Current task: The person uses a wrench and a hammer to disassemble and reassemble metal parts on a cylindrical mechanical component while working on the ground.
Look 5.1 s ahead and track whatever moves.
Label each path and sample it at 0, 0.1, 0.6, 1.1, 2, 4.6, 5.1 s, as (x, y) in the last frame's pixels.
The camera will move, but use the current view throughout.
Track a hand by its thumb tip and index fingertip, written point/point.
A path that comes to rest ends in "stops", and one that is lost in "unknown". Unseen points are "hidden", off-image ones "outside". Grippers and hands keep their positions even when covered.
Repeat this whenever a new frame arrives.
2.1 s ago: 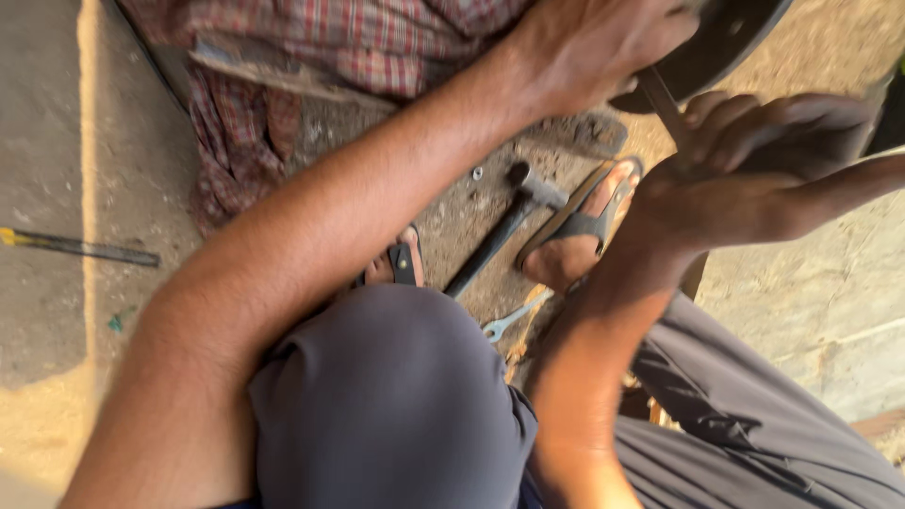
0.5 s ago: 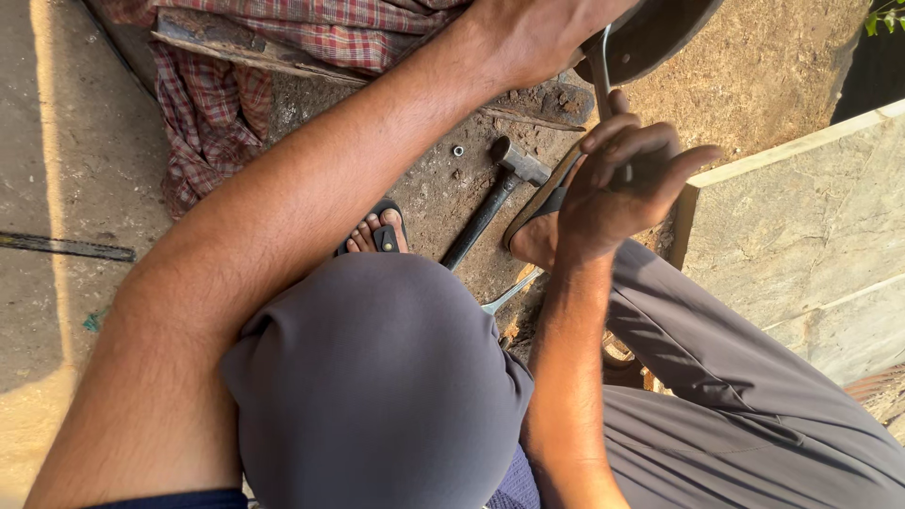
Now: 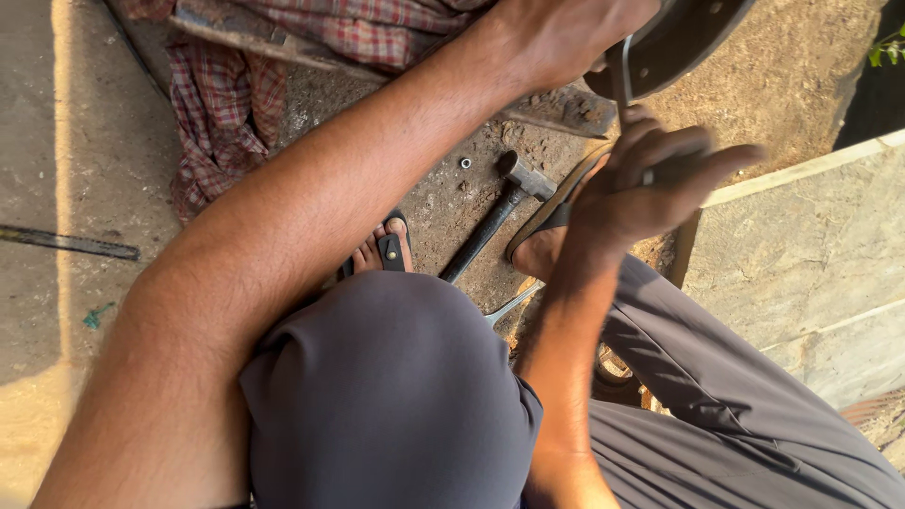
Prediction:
steel ring wrench: (625, 102) (646, 98) (697, 25) (621, 112) outside (602, 127) (670, 98)
right hand: (752, 176)/(659, 169) (811, 155)/(713, 144) outside (768, 160)/(668, 167) outside (728, 196)/(639, 172) (881, 135)/(762, 106)

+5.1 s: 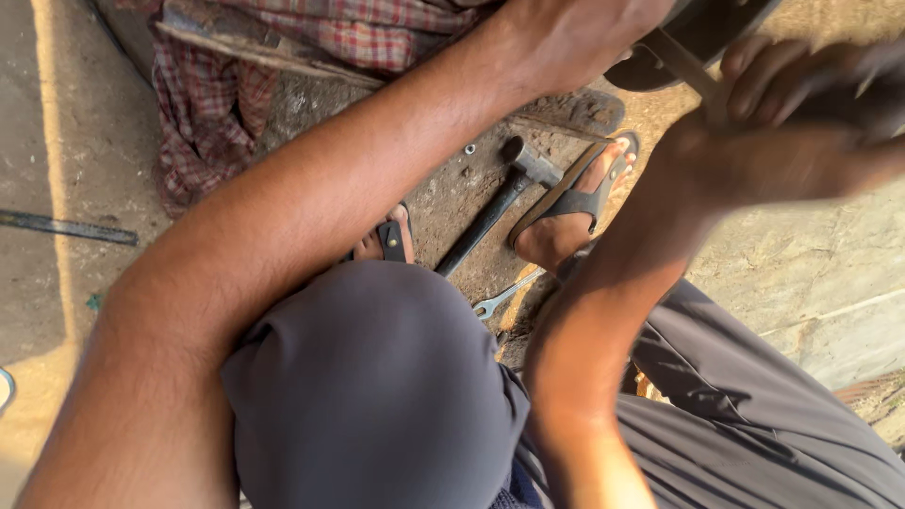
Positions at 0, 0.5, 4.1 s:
steel ring wrench: (700, 81) (686, 56) (687, 64)
right hand: outside/(804, 95) (862, 18)/(743, 60) outside/(790, 74)

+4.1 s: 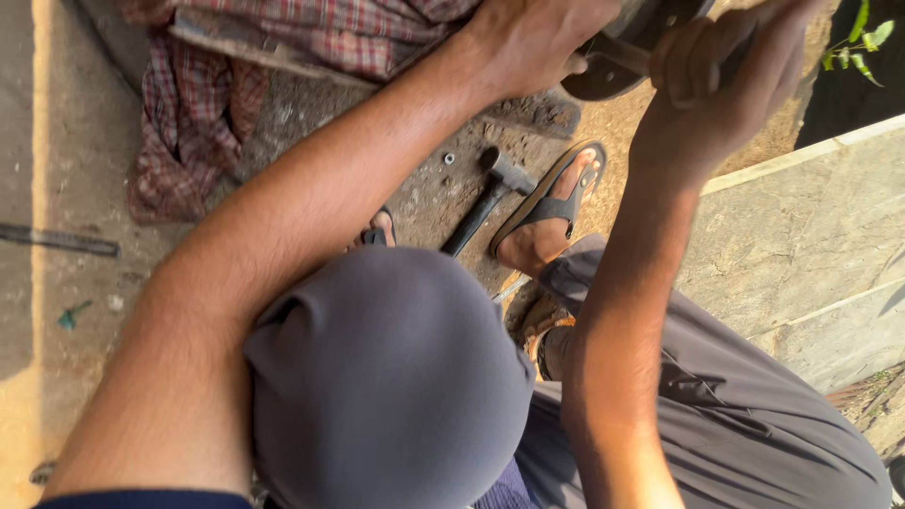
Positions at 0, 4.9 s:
steel ring wrench: (636, 59) (576, 114)
right hand: (817, 26)/(723, 64) (683, 166)/(604, 152)

